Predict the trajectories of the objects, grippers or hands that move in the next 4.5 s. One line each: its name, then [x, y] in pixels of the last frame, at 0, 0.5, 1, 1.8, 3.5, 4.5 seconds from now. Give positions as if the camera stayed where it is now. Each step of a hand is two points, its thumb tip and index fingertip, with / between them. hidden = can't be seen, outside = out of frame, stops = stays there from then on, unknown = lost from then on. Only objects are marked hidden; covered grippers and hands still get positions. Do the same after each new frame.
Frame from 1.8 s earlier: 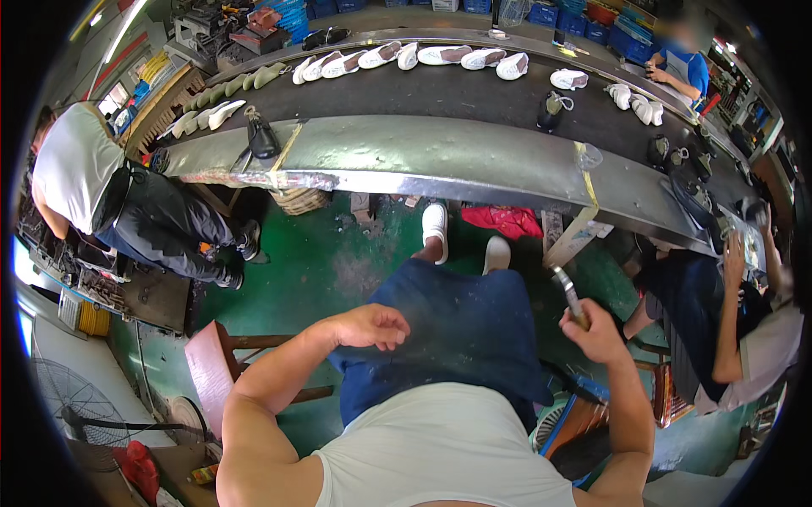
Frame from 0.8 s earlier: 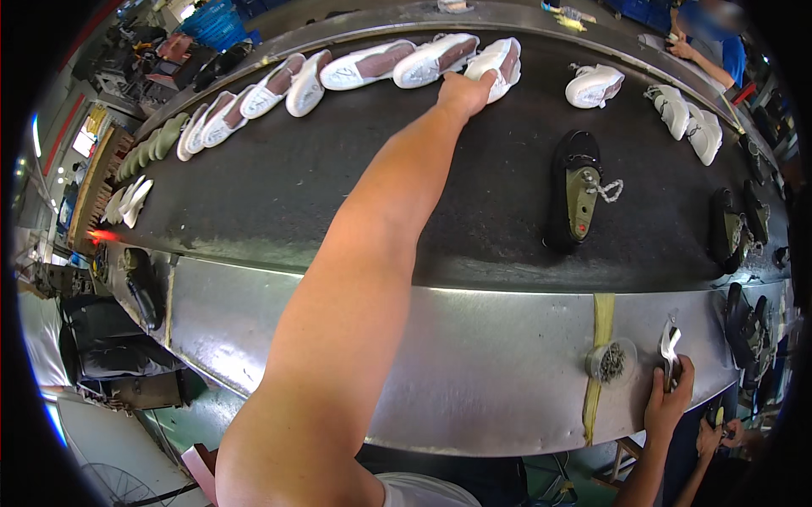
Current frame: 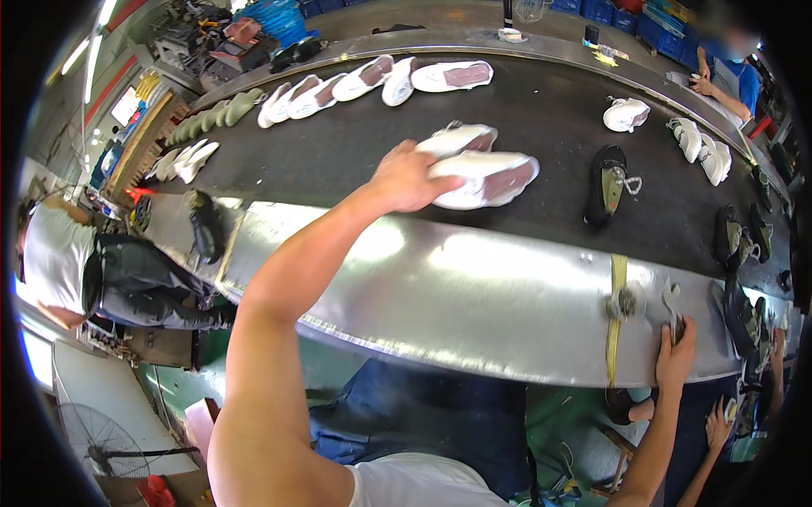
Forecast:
metal lasting pliers: [672, 308] [548, 420] [493, 456] [457, 433] [486, 481] [439, 488]
white shoe on a last: [483, 179] [386, 291] [384, 396] [414, 486] outside [437, 468]
white shoe on a last: [457, 141] [311, 285] [298, 351] stops
left hand: [460, 183]/[431, 170] [378, 303]/[361, 248] [422, 372]/[415, 302] [432, 460]/[442, 431] [398, 504]/outside [410, 480]/[421, 443]
right hand: [669, 330]/[685, 317] [527, 444]/[538, 435] [472, 476]/[486, 464] [447, 459]/[457, 444] [470, 500]/[473, 484] [458, 504]/[460, 486]

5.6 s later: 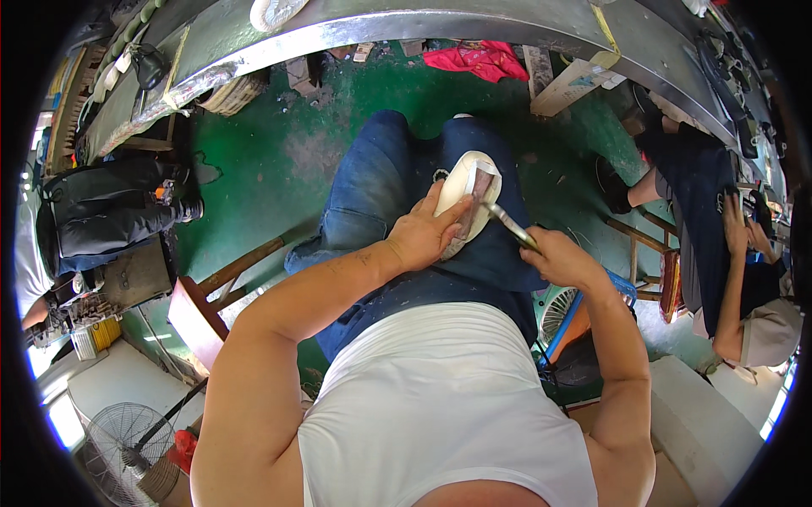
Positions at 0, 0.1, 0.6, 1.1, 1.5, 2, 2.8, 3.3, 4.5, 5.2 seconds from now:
metal lasting pliers: [510, 224] [513, 190] [474, 228] [526, 222] [494, 237] [472, 225] [498, 225] [480, 191] [491, 206] [497, 200]
white shoe on a last: [467, 200] [471, 201] [467, 203] [450, 175] [455, 208] [456, 206] [459, 201] [465, 201] [453, 205] outside
left hand: [456, 227]/[471, 198] [461, 230]/[476, 199] [447, 245]/[435, 193] [483, 148]/[468, 109] [430, 215]/[425, 216] [443, 204]/[442, 183] [452, 206]/[461, 175] [459, 212]/[431, 175] [458, 204]/[441, 174] outside
right hand: [520, 245]/[524, 240] [515, 225]/[519, 223] [489, 249]/[497, 241] [514, 251]/[514, 241] [509, 266]/[505, 239] [488, 251]/[493, 239] [501, 243]/[496, 251] [484, 202]/[494, 208] [500, 230]/[499, 233] [510, 211]/[495, 227]

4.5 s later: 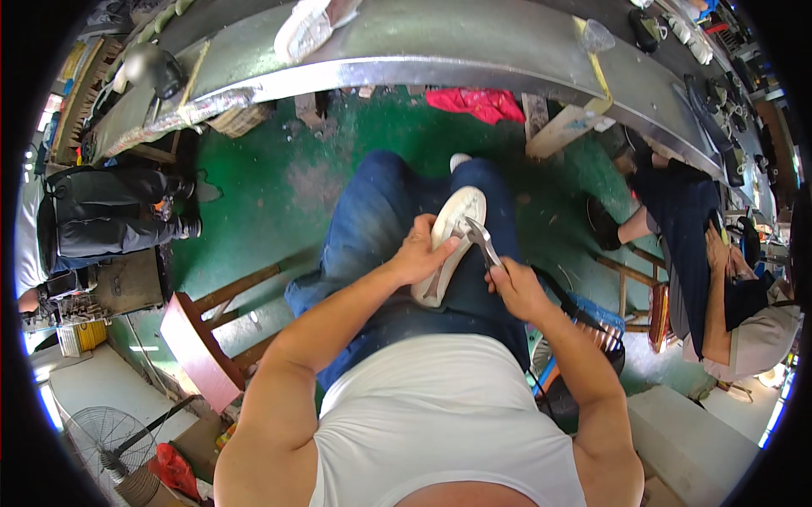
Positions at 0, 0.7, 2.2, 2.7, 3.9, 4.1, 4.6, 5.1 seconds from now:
metal lasting pliers: [485, 246] [490, 241] [486, 250] [464, 237] [526, 249] [536, 215] [473, 204] [489, 214]
white shoe on a last: [449, 245] outside hidden hidden hidden hidden hidden hidden
white shoe on a last: [312, 27] [312, 27] [434, 237] [433, 237] [442, 225] [448, 261] [445, 266] [450, 233]
left hand: [454, 244]/[438, 215] outside [430, 203]/[434, 174] [428, 200]/[433, 177] [442, 241]/[429, 179] [452, 297]/[457, 237] [448, 288]/[438, 240] [436, 230]/[437, 228]
right hand: [493, 269]/[492, 271] [503, 250]/[488, 265] [488, 286]/[487, 273] [464, 267]/[453, 264] [505, 283]/[505, 262] [496, 257]/[497, 230] [459, 237]/[460, 222] [454, 252]/[476, 240]

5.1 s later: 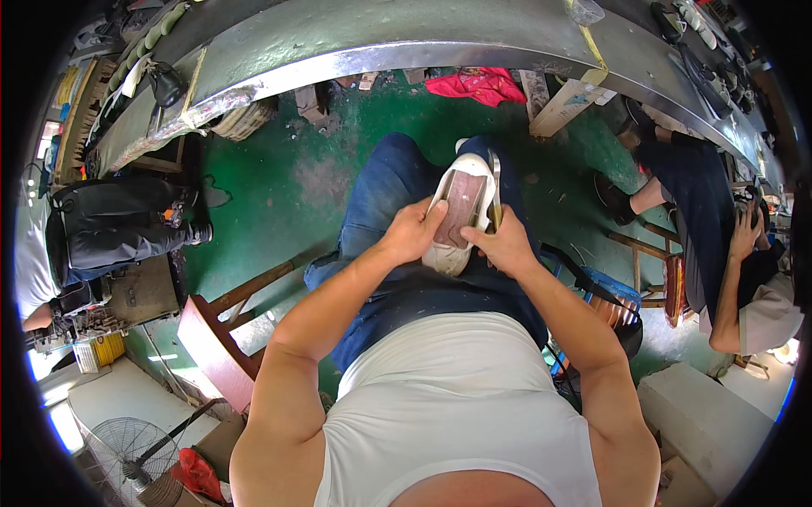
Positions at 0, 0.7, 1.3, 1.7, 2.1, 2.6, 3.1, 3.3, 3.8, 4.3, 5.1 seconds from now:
metal lasting pliers: [496, 190] [488, 247] [472, 245] [489, 212] [475, 192] [468, 226] [508, 225] [524, 224] [504, 234] [483, 221] [515, 211]
white shoe on a last: [459, 213] [477, 220] [455, 212] [467, 209] [459, 211] [454, 220] [454, 197] [449, 166] [462, 225] stops
left hand: [445, 209]/[446, 209] [459, 266]/[453, 211] [422, 209]/[434, 209] [458, 224]/[456, 194] [462, 235]/[460, 202] [445, 243]/[432, 217] [437, 242]/[422, 194] [436, 165]/[421, 136] [452, 217]/[446, 208] [442, 194]/[456, 198] [470, 205]/[459, 200]
right hand: [465, 230]/[486, 217] [514, 264]/[509, 235] [493, 271]/[494, 252] [507, 237]/[513, 226] [483, 209]/[497, 213] [479, 244]/[491, 247] [509, 251]/[506, 253] [516, 253]/[510, 248] [516, 262]/[518, 258] [499, 248]/[509, 243] [519, 228]/[514, 238]

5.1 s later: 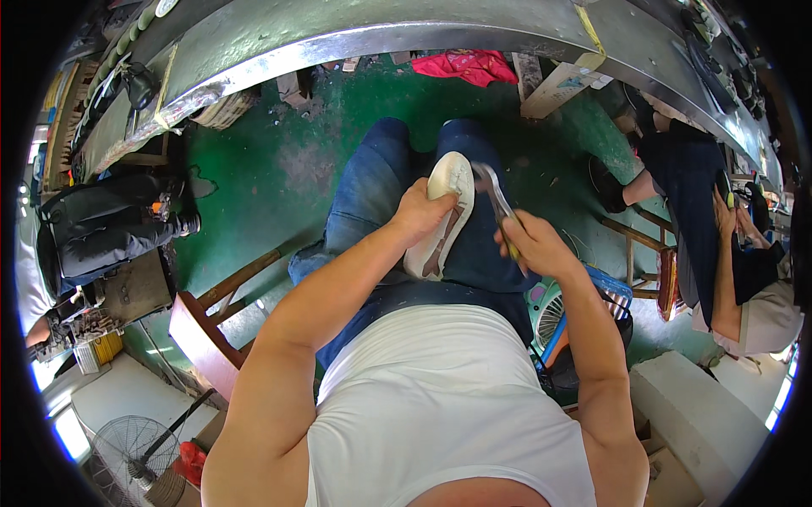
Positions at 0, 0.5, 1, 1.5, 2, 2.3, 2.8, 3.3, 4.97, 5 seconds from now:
metal lasting pliers: [500, 205] [489, 213] [483, 257] [486, 252] [467, 205] [477, 219] [627, 35] [635, 31] [637, 39] [636, 38]
white shoe on a last: [440, 215] [438, 217] [451, 217] [447, 212] [442, 212] [451, 210] [385, 120] outside outside outside
left hand: [453, 197]/[443, 191] [457, 201]/[452, 192] [458, 223]/[444, 187] [448, 224]/[425, 186] [435, 257]/[411, 203] [444, 239]/[422, 190] [396, 70]/[401, 72] outside outside outside
right hand: [504, 224]/[498, 233] [498, 237]/[504, 242] [503, 276]/[508, 267] [506, 272]/[511, 268] [475, 230]/[487, 231] [487, 245]/[494, 242] [626, 62]/[642, 51] [642, 47]/[657, 47] stops

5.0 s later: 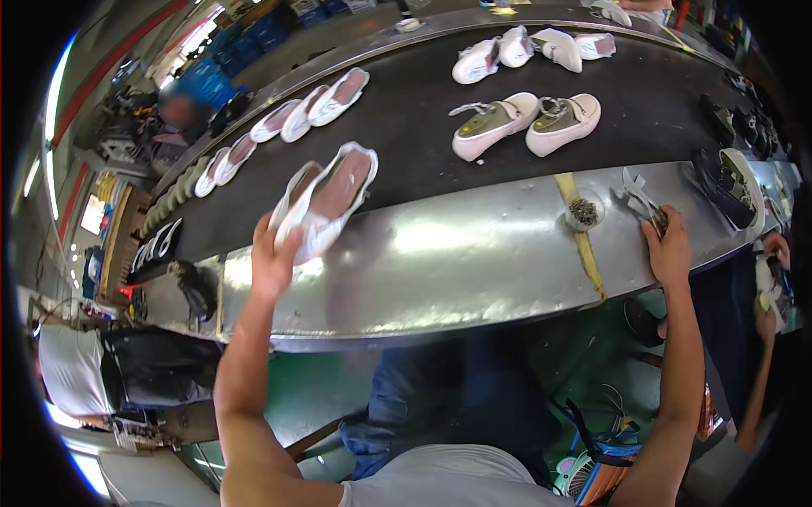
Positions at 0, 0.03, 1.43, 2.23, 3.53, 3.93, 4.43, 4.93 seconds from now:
metal lasting pliers: [643, 203] [642, 202] [480, 444] [475, 423] [474, 426] [452, 426] [484, 405] [502, 422]
white shoe on a last: [331, 200] [318, 220] [451, 447] [453, 436] [452, 467] [450, 465] [459, 426] [471, 435]
white shoe on a last: [294, 200] [281, 217] [274, 328] stops
left hand: [299, 223]/[291, 212] [289, 254]/[281, 240] [440, 429]/[438, 400] [439, 418]/[439, 392] [457, 482]/[440, 461] [461, 475]/[435, 454] [462, 442]/[442, 407] [457, 447]/[469, 424]
right hand: [646, 219]/[662, 204] [647, 219]/[662, 204] [484, 469]/[478, 459] [486, 436]/[489, 426] [465, 452]/[464, 436] [449, 450]/[448, 435] [476, 425]/[484, 413] [487, 448]/[493, 433]

